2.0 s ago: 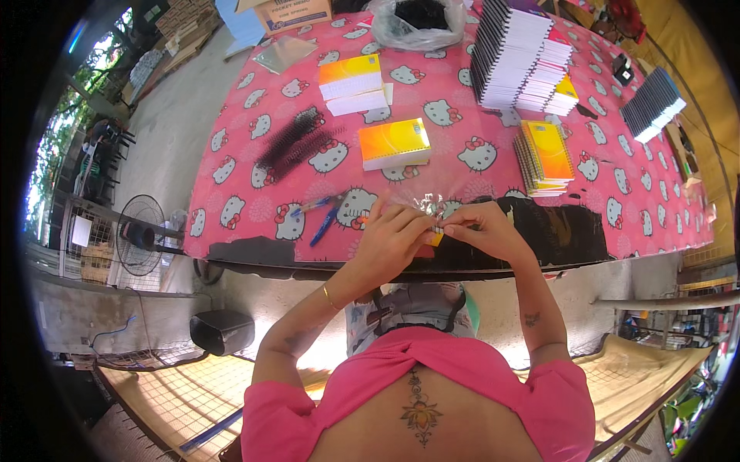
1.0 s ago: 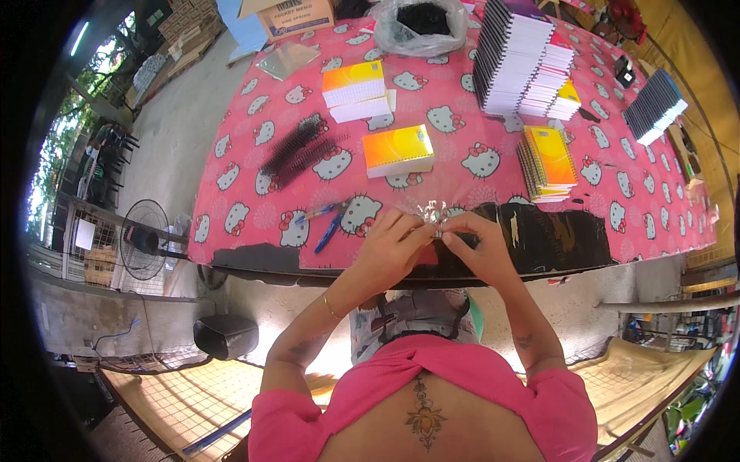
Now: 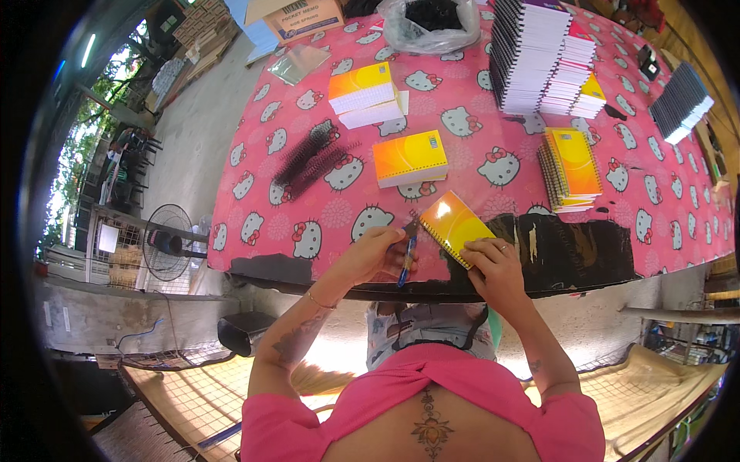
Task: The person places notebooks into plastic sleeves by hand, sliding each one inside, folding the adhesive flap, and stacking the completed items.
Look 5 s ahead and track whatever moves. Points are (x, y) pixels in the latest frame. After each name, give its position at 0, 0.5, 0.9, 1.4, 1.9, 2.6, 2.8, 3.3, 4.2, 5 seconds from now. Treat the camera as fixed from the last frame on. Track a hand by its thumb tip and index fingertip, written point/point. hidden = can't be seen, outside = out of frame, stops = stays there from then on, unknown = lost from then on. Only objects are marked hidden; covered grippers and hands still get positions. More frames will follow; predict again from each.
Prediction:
yellow-orange pocket notebook: (458, 228) (458, 227) (457, 227) (460, 226) (471, 230) (572, 161) stops
yellow-orange pocket notebook: (409, 155) (409, 155) (409, 155) (409, 155) (409, 155) (443, 181) (472, 226) (460, 237) stops
blue-handled pliers: (408, 248) (404, 244) (406, 249) (398, 223) (334, 236) stops
black spiral coil: hidden hidden hidden hidden hidden hidden hidden (324, 163) (412, 221) (422, 225)
left hand: (402, 231)/(410, 243) (402, 229)/(409, 241) (403, 230)/(410, 242) (412, 244)/(405, 231) (409, 236)/(401, 194) (423, 192)/(433, 176) (456, 224)/(465, 208) (326, 169)/(322, 158) (408, 222)/(409, 214) (424, 236)/(425, 218)
right hand: (474, 268)/(466, 255) (473, 268)/(466, 254) (475, 265)/(467, 254) (476, 265)/(469, 253) (508, 239)/(508, 224) (515, 219)/(533, 184) (478, 240)/(485, 217) (471, 246)/(465, 231) (473, 243)/(465, 229) (470, 249)/(464, 237)

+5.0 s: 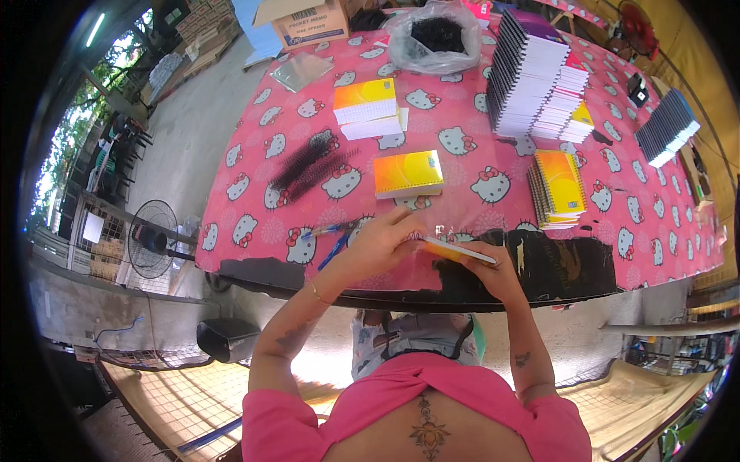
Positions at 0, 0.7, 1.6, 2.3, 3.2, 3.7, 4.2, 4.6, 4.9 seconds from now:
yellow-orange pocket notebook: (457, 252) (442, 258) (435, 260) (432, 257) (421, 258) stops
black spiral coil: (419, 236) (412, 237) hidden (412, 242) (404, 246) hidden hidden hidden (397, 247)
left hand: (420, 246)/(422, 229) (428, 263)/(407, 217) (423, 269)/(424, 240) (449, 294)/(437, 249) (450, 299)/(439, 250) (445, 292)/(432, 247) (431, 284)/(429, 257) (438, 267)/(440, 242) (434, 262)/(432, 254)
right hand: (462, 260)/(456, 249) (446, 266)/(442, 251) (441, 267)/(435, 253) (441, 266)/(433, 253) (434, 269)/(430, 261) (427, 273)/(422, 260) stops

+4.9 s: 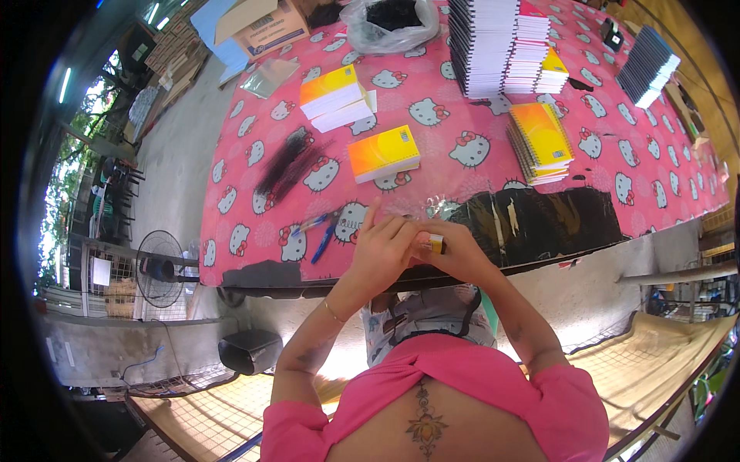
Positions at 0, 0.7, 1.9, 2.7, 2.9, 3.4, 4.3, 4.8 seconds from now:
yellow-orange pocket notebook: (409, 238) (400, 229) (417, 230) (418, 227) (445, 218) (445, 224) stops
blue-handled pliers: (323, 231) (323, 231) (323, 231) (323, 231) (322, 226) (397, 248) (398, 246) (369, 234)
black spiral coil: (382, 228) (393, 220) (409, 219) (420, 218) (424, 226) (422, 231) (428, 238) (429, 235)
left hand: (422, 236)/(419, 228) (443, 281)/(436, 242) (419, 238)/(425, 218) (411, 235)/(413, 205) (328, 229)/(316, 208) (389, 233)/(400, 242) (395, 229)/(403, 239) (374, 242)/(378, 223)
right hand: (415, 252)/(413, 236) (439, 240)/(438, 224) (442, 223)/(449, 215) (452, 239)/(447, 224) (459, 258)/(447, 248) (456, 269)/(447, 254) stops

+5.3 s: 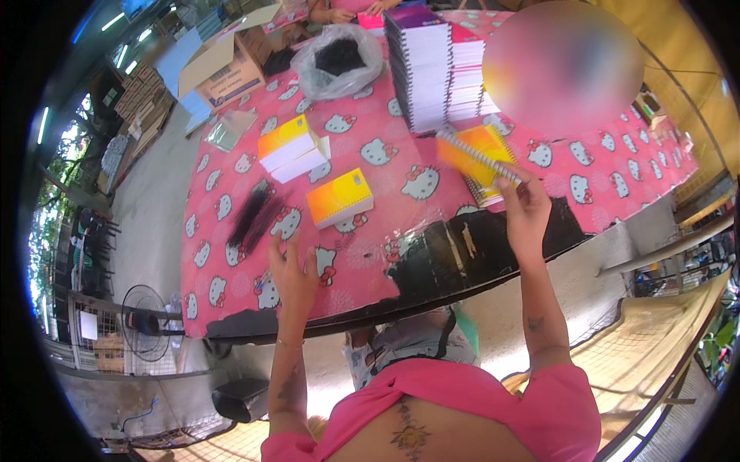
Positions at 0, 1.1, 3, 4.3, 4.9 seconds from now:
yellow-orange pocket notebook: (474, 159) (491, 152) hidden hidden hidden
stack of yellow spiral notebooks: (488, 176) (493, 169) (495, 196) (509, 59) (494, 69)
left hand: (310, 252)/(296, 232) (477, 164)/(455, 147) (478, 228)/(467, 169) (454, 249)/(454, 235) (453, 247)/(454, 234)
right hand: (503, 183)/(502, 169) (494, 148)/(493, 142) (470, 234)/(496, 183) (526, 57)/(522, 67) (510, 55)/(504, 69)

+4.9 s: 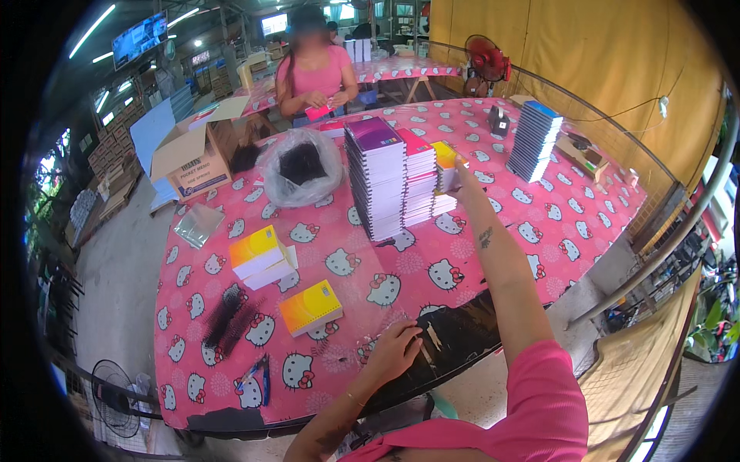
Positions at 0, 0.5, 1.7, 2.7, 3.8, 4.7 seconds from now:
yellow-orange pocket notebook: (309, 306) (309, 306) (377, 338) (364, 327) (355, 330) (368, 351)
black spiral coil: hidden hidden hidden hidden (337, 332) (323, 352)
left hand: (422, 342)/(421, 331) (426, 342)/(425, 332) (334, 341)/(326, 326) (298, 366)/(299, 345) (330, 345)/(333, 324) (322, 368)/(320, 358)
right hand: (460, 152)/(455, 165) (463, 159)/(458, 166) (385, 333)/(383, 320) (377, 323)/(376, 308) (361, 330)/(356, 317) (379, 354)/(370, 344)

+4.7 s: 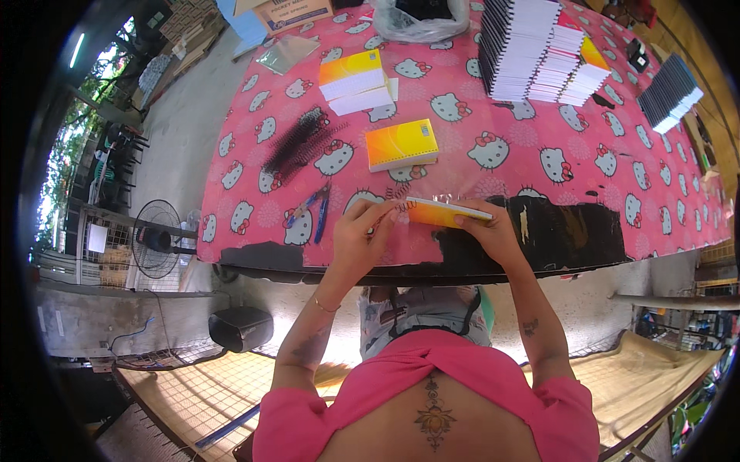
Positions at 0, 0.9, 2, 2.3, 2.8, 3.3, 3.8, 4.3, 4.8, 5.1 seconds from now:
yellow-orange pocket notebook: (447, 213) (449, 218) (442, 223) (438, 228) (432, 224) (428, 222) (427, 223) (439, 232) (441, 234) (483, 211)
black spiral coil: (399, 196) (405, 207) (418, 214) (422, 222) (398, 215) (418, 213) (420, 215) (428, 219) (442, 226) (462, 215)
left hand: (391, 215)/(394, 202) (407, 215)/(410, 196) (438, 242)/(415, 195) (443, 243)/(422, 195) (453, 254)/(439, 203) (458, 270)/(444, 218) (459, 263)/(452, 217) (452, 233)/(455, 220) (441, 228)/(441, 205) (321, 213)/(307, 191)
right hand: (458, 220)/(452, 205) (457, 224)/(451, 214) (451, 231)/(443, 218) (446, 235)/(438, 223) (445, 238)/(436, 223) (443, 236)/(441, 227) (442, 238)/(440, 225) (479, 230)/(474, 224) (470, 236)/(466, 225) (488, 251)/(483, 239)

